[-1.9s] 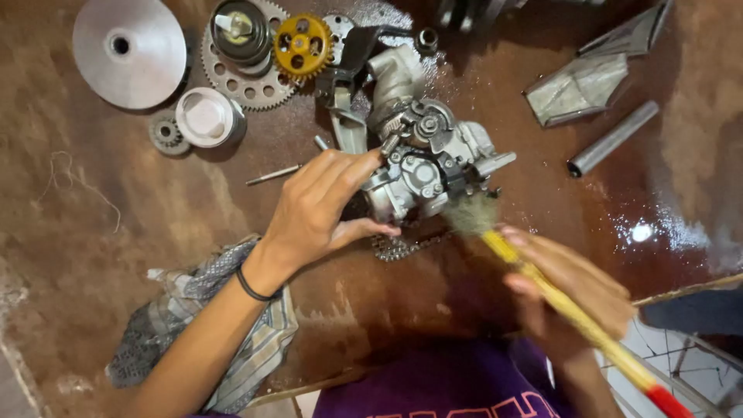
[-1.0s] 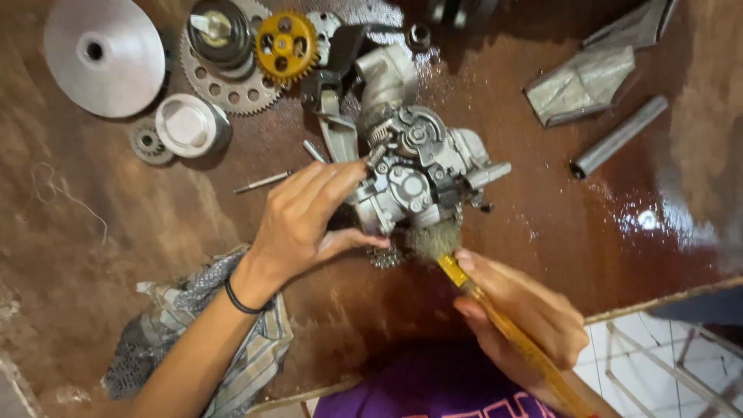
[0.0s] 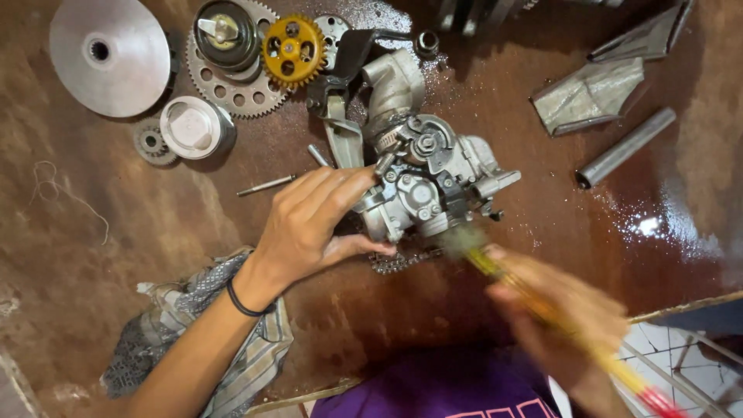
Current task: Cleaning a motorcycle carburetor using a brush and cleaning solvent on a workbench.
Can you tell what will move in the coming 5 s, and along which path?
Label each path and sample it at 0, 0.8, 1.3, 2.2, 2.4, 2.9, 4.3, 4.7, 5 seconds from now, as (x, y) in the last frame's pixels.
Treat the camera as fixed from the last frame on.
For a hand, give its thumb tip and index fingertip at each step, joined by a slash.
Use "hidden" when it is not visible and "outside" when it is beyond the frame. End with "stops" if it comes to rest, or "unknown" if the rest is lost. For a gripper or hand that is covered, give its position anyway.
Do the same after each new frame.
silver carburetor: (420, 165) (420, 169) (420, 168) (427, 169) (424, 171) (423, 171) (433, 165) stops
yellow paintbrush with red tip: (551, 316) (523, 330) (519, 344) (569, 313) (525, 331) (507, 332) (537, 305) (561, 304) (645, 308)
left hand: (387, 254)/(369, 176) (385, 257)/(367, 179) (386, 254)/(368, 177) (392, 258)/(374, 179) (390, 256)/(372, 179) (392, 258)/(374, 182) (413, 220)/(440, 210) (415, 196)/(424, 191) (435, 208)/(429, 197)
right hand: (496, 287)/(510, 267) (470, 314)/(479, 275) (469, 292)/(477, 260) (523, 265)/(537, 245) (481, 287)/(504, 252) (464, 298)/(482, 255) (512, 270)/(514, 238) (544, 272)/(539, 234) (656, 293)/(639, 245)

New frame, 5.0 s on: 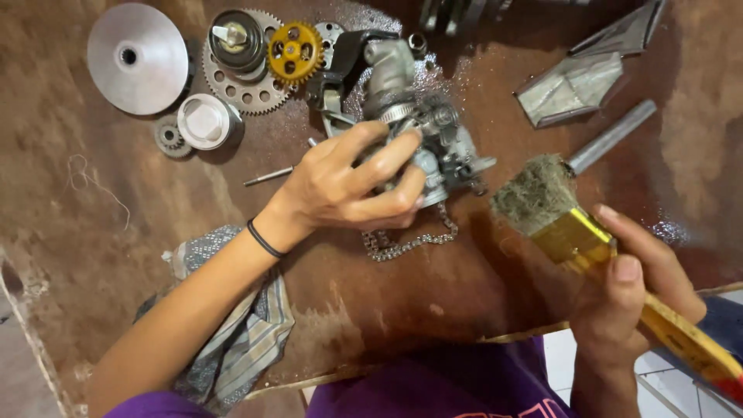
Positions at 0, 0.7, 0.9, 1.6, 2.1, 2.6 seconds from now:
silver carburetor: (423, 146) (461, 149) (426, 102) (419, 150) (426, 143) (431, 155)
yellow paintbrush with red tip: (621, 279) (636, 286) (658, 253) (637, 254) (643, 227) (626, 271)
left hand: (423, 186)/(416, 173) (424, 83)/(417, 80) (375, 48)/(369, 59) (370, 82)/(378, 87) (373, 73)/(376, 84) (382, 83)/(384, 92)
right hand: (629, 262)/(613, 222) (640, 263)/(620, 230) (686, 241)/(655, 202) (622, 221)/(601, 200) (555, 255)/(526, 219) (582, 227)/(557, 244)

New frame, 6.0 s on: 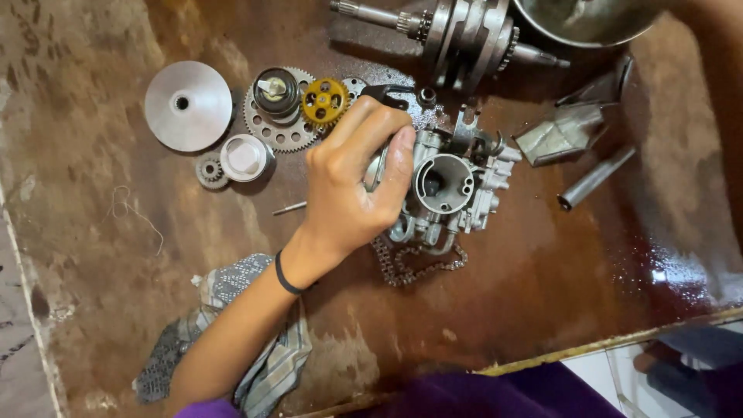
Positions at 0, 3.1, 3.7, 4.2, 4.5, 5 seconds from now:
silver carburetor: (443, 183) (431, 207) (422, 217) (408, 216) (413, 222) (429, 193)
yellow paintbrush with red tip: hidden (590, 197) (549, 251) (526, 253) (532, 240) (470, 302)
left hand: (404, 134)/(407, 135) (364, 191)/(405, 149) (327, 188)/(403, 149) (300, 161)/(386, 153) (309, 179)/(392, 154) (334, 167)/(404, 153)

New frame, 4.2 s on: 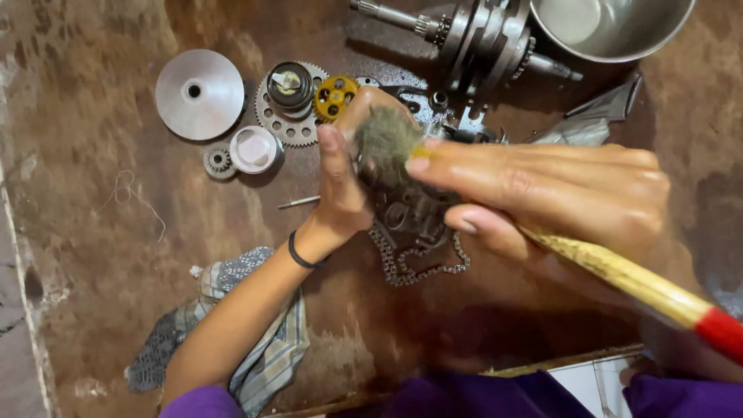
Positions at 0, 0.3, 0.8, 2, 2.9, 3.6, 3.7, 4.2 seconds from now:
silver carburetor: (420, 204) (426, 210) (443, 181) (451, 142) (437, 138) (429, 131) stops
yellow paintbrush with red tip: (546, 238) (552, 225) (480, 291) (579, 296) (504, 301) (560, 242) (546, 262) (548, 249)
left hand: (317, 142)/(400, 142) (327, 159)/(406, 143) (354, 148)/(418, 142) (452, 167)/(406, 118) (431, 166)/(389, 132) (437, 161)/(385, 137) (434, 161)/(382, 136) (432, 159)/(377, 139)
right hand: (449, 225)/(431, 187) (470, 199)/(448, 164) (487, 348)/(462, 297) (562, 282)/(574, 265) (465, 268)/(470, 256) (504, 212)/(503, 205) (501, 215)/(499, 205) (505, 199)/(504, 194)

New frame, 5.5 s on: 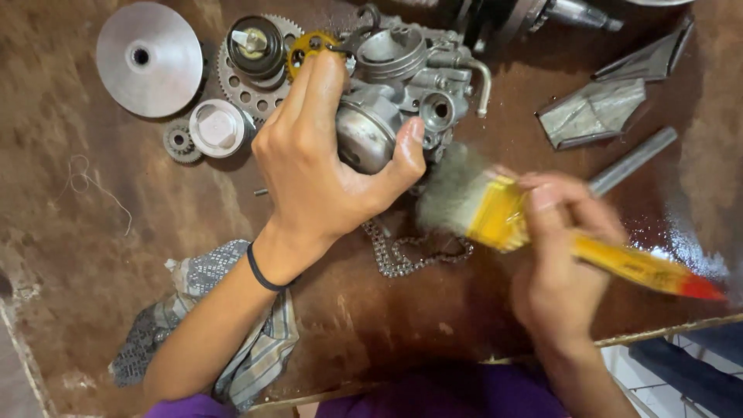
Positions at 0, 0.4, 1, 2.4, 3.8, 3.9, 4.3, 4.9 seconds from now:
silver carburetor: (401, 93) (406, 98) (402, 102) (408, 148) (401, 149) (397, 152) (399, 152) (397, 165)
yellow paintbrush with red tip: (563, 242) (544, 208) (596, 252) (558, 296) (577, 254) (590, 222) (549, 274) (585, 245)
left hand: (413, 130)/(347, 104) (417, 132)/(349, 111) (399, 136)/(340, 111) (367, 147)/(393, 97) (355, 158)/(378, 116) (354, 158)/(376, 117) (356, 162)/(377, 120) (358, 171)/(379, 130)
right hand: (517, 202)/(501, 203) (550, 162)/(537, 152) (540, 199)/(528, 190) (501, 253)/(487, 224) (515, 227)/(504, 185) (536, 201)/(524, 164) (508, 226)/(499, 185) (532, 215)/(523, 172)

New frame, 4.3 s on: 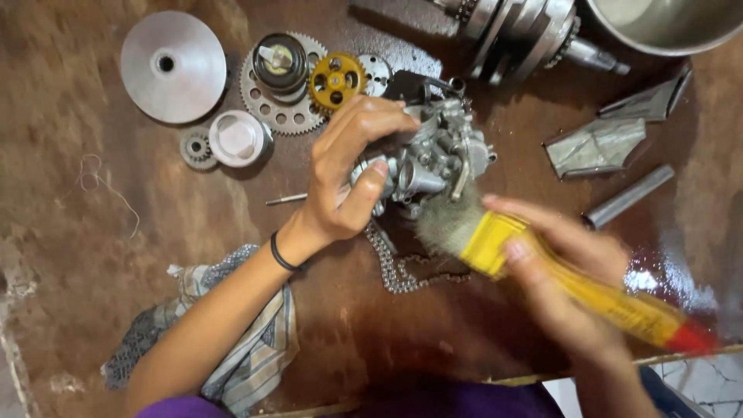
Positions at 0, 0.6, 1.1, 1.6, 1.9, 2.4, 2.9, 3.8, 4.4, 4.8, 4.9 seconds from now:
silver carburetor: (423, 158) (420, 170) (416, 173) (418, 176) (417, 177) (411, 171) (404, 176) (414, 186) (420, 171) (424, 172) (419, 180)
yellow paintbrush with red tip: (560, 279) (594, 252) (576, 274) (569, 288) (576, 286) (573, 245) (569, 190) (570, 159) (568, 265) (594, 249) (618, 214)
left hand: (382, 165)/(403, 128) (383, 174)/(404, 137) (379, 173)/(403, 139) (379, 172)/(406, 139) (379, 175)/(406, 140) (377, 169)/(384, 114) (381, 170)/(379, 105) (382, 176)/(387, 110) (381, 174)/(387, 112) (382, 176)/(395, 103) (379, 179)/(394, 100)
right hand: (521, 232)/(514, 194) (545, 222)/(537, 183) (510, 256)/(496, 217) (512, 257)/(496, 218) (531, 259)/(513, 229) unknown

